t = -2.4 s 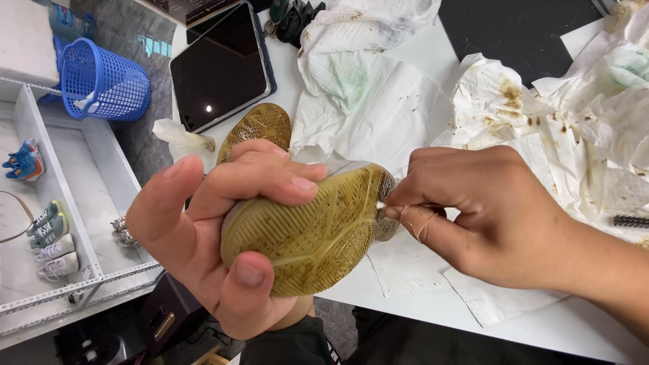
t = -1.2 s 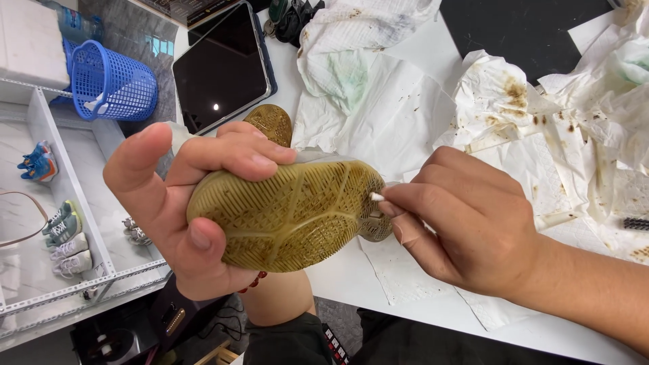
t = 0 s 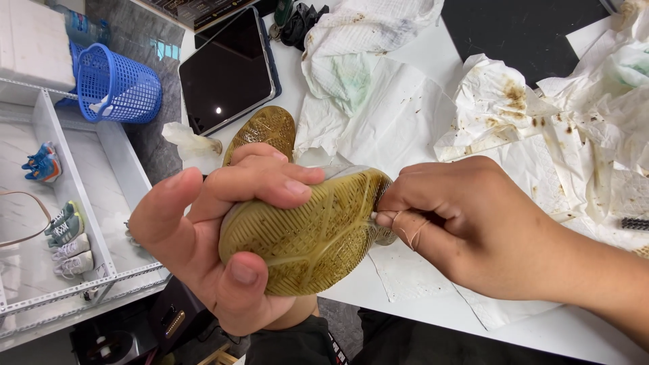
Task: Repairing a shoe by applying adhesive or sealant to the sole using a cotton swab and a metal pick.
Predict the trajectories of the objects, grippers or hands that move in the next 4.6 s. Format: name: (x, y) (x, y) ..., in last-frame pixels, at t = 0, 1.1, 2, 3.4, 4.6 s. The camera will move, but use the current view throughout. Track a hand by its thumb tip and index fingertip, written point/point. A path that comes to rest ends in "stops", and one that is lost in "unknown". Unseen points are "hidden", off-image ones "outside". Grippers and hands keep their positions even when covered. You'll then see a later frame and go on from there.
white sneaker with gum sole: (307, 231) (296, 207) (300, 220) (302, 212) (307, 215)
cotton swab: (379, 216) (390, 192) (380, 188) (390, 169) (383, 189)
left hand: (236, 255)/(173, 164) (210, 203)/(168, 114) (219, 231)/(174, 139) (215, 220)/(177, 142) (214, 220)/(200, 144)
right hand: (386, 229)/(389, 227) (396, 194)/(401, 181) (388, 193)/(391, 188) (406, 169)/(404, 161) (395, 187)/(397, 182)

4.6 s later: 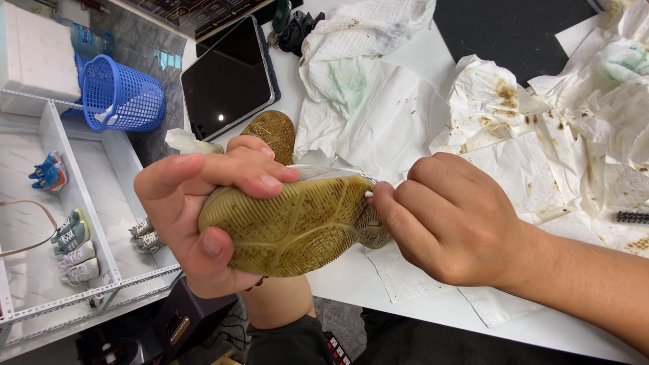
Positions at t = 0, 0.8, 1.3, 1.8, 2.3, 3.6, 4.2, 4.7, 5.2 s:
white sneaker with gum sole: (296, 223) (298, 227) (310, 229) (300, 247) (297, 232) (309, 231) (311, 227) (325, 236) (332, 244)
cotton swab: (371, 195) (370, 203) (405, 166) (379, 238) (388, 222) (379, 210) (383, 220) (383, 248) (392, 261)
left hand: (205, 231)/(192, 158) (211, 244)/(193, 170) (196, 236)/(176, 170) (191, 284)/(177, 252) (206, 251)/(182, 200) (216, 249)/(198, 183) (199, 258)/(179, 200) (211, 295)/(200, 253) (212, 321)/(220, 296)
right hand: (383, 193)/(384, 188) (392, 218)/(388, 203) (422, 172)/(424, 171) (385, 253)/(379, 249) (397, 237)/(398, 228) (396, 218)/(389, 197) (402, 230)/(397, 212) (393, 243)/(402, 236) (395, 258)/(404, 249)

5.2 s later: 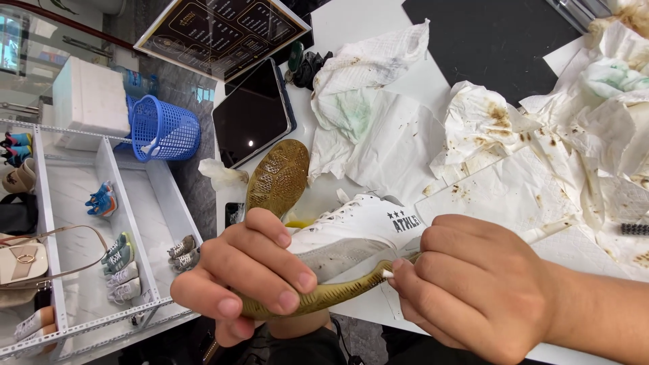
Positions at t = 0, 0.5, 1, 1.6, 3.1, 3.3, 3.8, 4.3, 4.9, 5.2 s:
white sneaker with gum sole: (335, 259) (330, 258) (330, 262) (324, 265) (328, 258) (326, 261) (331, 261) (337, 268) (337, 263) (344, 272)
cotton swab: (390, 275) (392, 274) (388, 266) (383, 258) (382, 263) (382, 262) (384, 264) (391, 261) (386, 276) (391, 271)
left hand: (230, 326)/(235, 304) (235, 307)/(221, 270) (240, 313)/(229, 277) (245, 308)/(234, 271) (238, 304)/(235, 269) (240, 310)/(238, 277) (252, 311)/(238, 280) (251, 338)/(246, 308) (235, 325)/(245, 303) (252, 354)/(254, 328)
right hand: (394, 271)/(401, 264) (395, 274)/(410, 265) (395, 259)/(401, 257) (391, 257)/(398, 255) (391, 277)/(392, 264) (391, 268)/(392, 258) (391, 260)/(396, 259) (401, 265)/(401, 254) (393, 283)/(397, 271) (397, 280)/(399, 265)

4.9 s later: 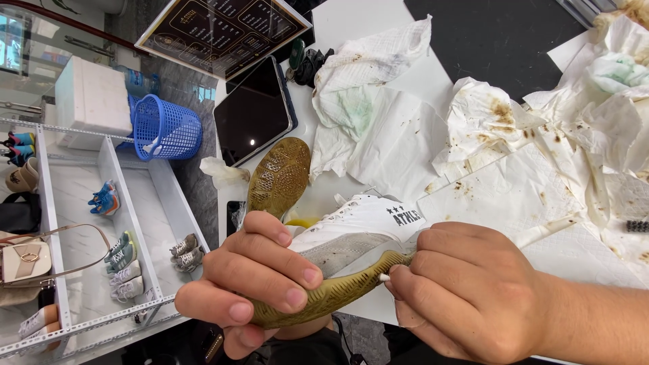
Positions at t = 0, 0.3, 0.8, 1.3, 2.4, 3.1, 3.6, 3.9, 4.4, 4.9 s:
white sneaker with gum sole: (337, 266) (344, 275) (336, 262) (327, 268) (325, 263) (320, 264) (323, 270) (320, 265) stops
cotton swab: (386, 278) (392, 273) (384, 282) (383, 259) (379, 252) (382, 241) (382, 251) (379, 241) (377, 235) (386, 248)
left hand: (236, 329)/(245, 307) (252, 358)/(254, 332) (235, 326)/(241, 296) (248, 312)/(238, 275) (246, 303)/(243, 265) (249, 296)/(240, 253) (254, 310)/(247, 275) (247, 306)/(242, 267) (250, 299)/(241, 259) (246, 305)/(233, 262)
right hand: (394, 285)/(398, 274) (398, 282)/(399, 268) (394, 298)/(396, 280) (390, 267)/(395, 257) (396, 267)/(387, 249) (399, 260)/(395, 244) (398, 273)/(395, 259) (394, 266)/(391, 245) (392, 250)/(390, 236) (402, 260)/(399, 250)

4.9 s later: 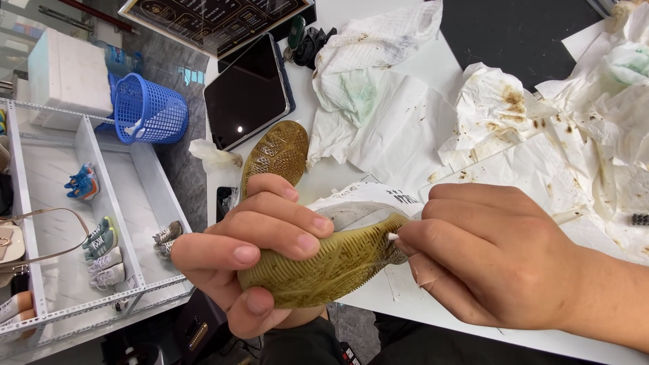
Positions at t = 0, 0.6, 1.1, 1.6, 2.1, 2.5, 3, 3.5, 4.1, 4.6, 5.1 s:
cotton swab: (396, 237) (396, 230) (398, 237) (395, 228) (413, 230) (409, 236) (410, 237) (386, 228) (395, 234) (393, 229) (401, 225)
left hand: (253, 291)/(240, 246) (257, 285)/(245, 244) (263, 290)/(252, 251) (265, 286)/(257, 246) (277, 296)/(262, 253) (271, 301)/(253, 255) (264, 281)/(246, 238) (255, 274)/(236, 228) (269, 299)/(249, 255) (270, 295)/(249, 249) (259, 275)/(233, 228)
right hand: (412, 250)/(410, 240) (407, 247)/(409, 229) (414, 263)/(410, 240) (409, 243)/(405, 225) (413, 240)/(410, 243) (407, 251)/(410, 253) (401, 243)/(413, 255) (396, 245)/(399, 240) (408, 257)/(408, 243) (406, 248)/(402, 230) (409, 239)/(415, 231)

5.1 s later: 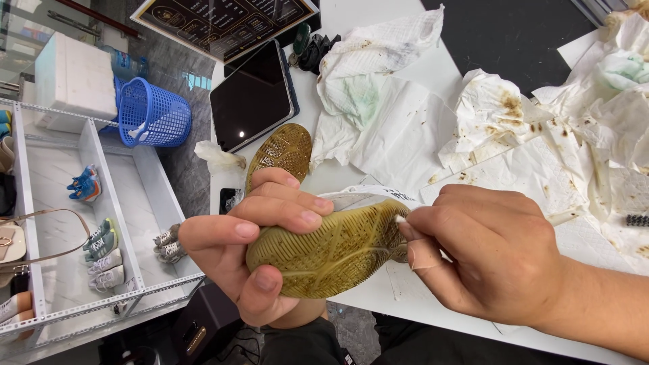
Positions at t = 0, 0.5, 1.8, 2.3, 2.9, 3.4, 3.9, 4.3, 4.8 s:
cotton swab: (403, 221) (398, 225) (386, 226) (392, 227) (395, 217) (391, 225) stops
left hand: (266, 266)/(241, 220) (250, 253)/(233, 207) (266, 264)/(244, 216) (267, 263)/(247, 213) (258, 245)/(238, 201) (270, 263)/(245, 216) (276, 269)/(254, 223) (273, 260)/(246, 213) (276, 274)/(251, 226)
right hand: (410, 234)/(417, 226) (415, 238)/(408, 221) (408, 237)/(399, 219) (407, 243)/(409, 228) (409, 231)/(409, 213) (407, 243)/(398, 220) (415, 241)/(400, 215) (409, 250)/(398, 224) (405, 229)/(395, 214)

